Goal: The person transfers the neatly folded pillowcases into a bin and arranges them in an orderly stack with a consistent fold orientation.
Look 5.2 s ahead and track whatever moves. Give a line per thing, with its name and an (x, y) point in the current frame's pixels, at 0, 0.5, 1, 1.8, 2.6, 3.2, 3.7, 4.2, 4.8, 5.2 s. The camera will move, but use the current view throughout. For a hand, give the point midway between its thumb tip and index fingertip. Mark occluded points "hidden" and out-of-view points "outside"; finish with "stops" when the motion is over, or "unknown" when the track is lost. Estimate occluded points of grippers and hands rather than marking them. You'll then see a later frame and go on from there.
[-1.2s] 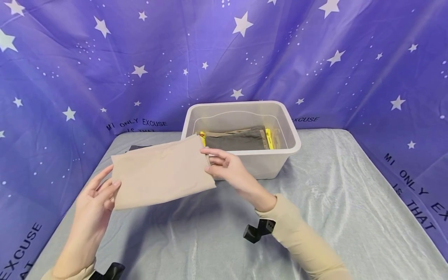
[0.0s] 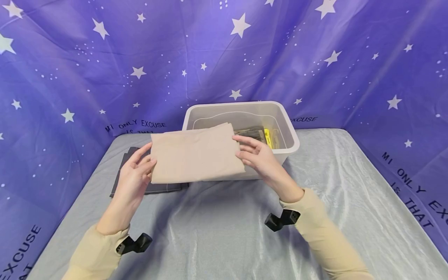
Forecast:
folded beige pillowcase: (195, 155) (208, 149) (220, 142) (231, 128) (235, 124) (236, 141) stops
left hand: (156, 151) (170, 144) (183, 137) (195, 122) (203, 119) (198, 119) (191, 120) (185, 127) (179, 144) (172, 152)
right hand: (237, 145) (250, 140) (260, 135) (269, 121) (271, 119) (268, 120) (262, 126) (257, 134) (250, 148) (243, 157)

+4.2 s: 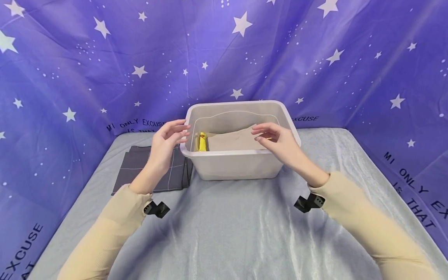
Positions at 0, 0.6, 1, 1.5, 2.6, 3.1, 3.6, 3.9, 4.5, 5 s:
folded dark gray grid pillowcase: (141, 164) (141, 164) (141, 164) (141, 164) (141, 164) (141, 164) (141, 164) (141, 164) (141, 164) (155, 168)
left hand: (187, 126) (180, 144) (173, 151) (163, 158) (144, 169) (139, 169) (135, 170) (133, 170) (129, 167) (124, 166)
right hand: (259, 134) (251, 147) (245, 156) (234, 167) (208, 183) (201, 185) (195, 184) (191, 181) (189, 177) (187, 174)

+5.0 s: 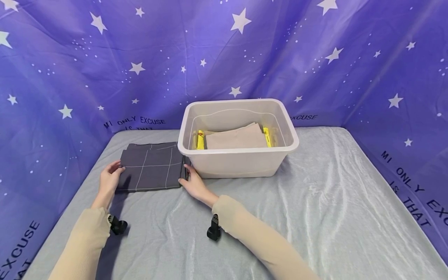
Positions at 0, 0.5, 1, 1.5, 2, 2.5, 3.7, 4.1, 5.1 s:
folded dark gray grid pillowcase: (152, 166) (151, 167) (151, 167) (151, 167) (151, 167) (151, 167) (147, 168) (146, 170) (141, 174)
left hand: (122, 164) (120, 164) (120, 165) (121, 166) (122, 168) (123, 169) (120, 165) (118, 167) (108, 175)
right hand: (185, 172) (184, 168) (184, 167) (181, 166) (180, 167) (180, 167) (176, 168) (175, 168) (171, 169)

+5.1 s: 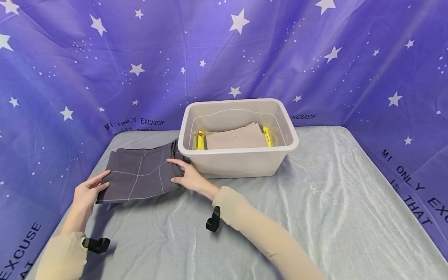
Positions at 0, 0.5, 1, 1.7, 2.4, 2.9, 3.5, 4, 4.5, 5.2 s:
folded dark gray grid pillowcase: (141, 174) (138, 176) (134, 175) (132, 170) (142, 155) (164, 143) (189, 134) (206, 128) (221, 125) (231, 123)
left hand: (109, 176) (103, 180) (94, 184) (88, 179) (102, 159) (125, 144) (152, 131) (170, 126) (185, 123) (197, 121)
right hand: (171, 170) (168, 170) (165, 171) (165, 166) (182, 153) (203, 142) (229, 133) (245, 128) (259, 124) (268, 120)

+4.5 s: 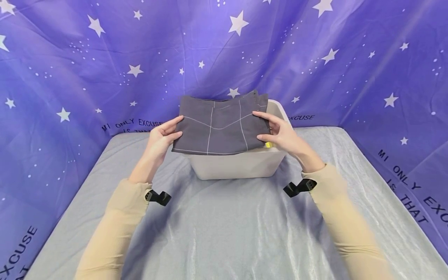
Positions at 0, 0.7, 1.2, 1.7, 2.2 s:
folded dark gray grid pillowcase: (221, 126) (231, 124) (232, 124) (232, 126) hidden
left hand: (185, 124) (196, 122) (199, 122) (202, 123) unknown
right hand: (258, 125) (267, 121) stops

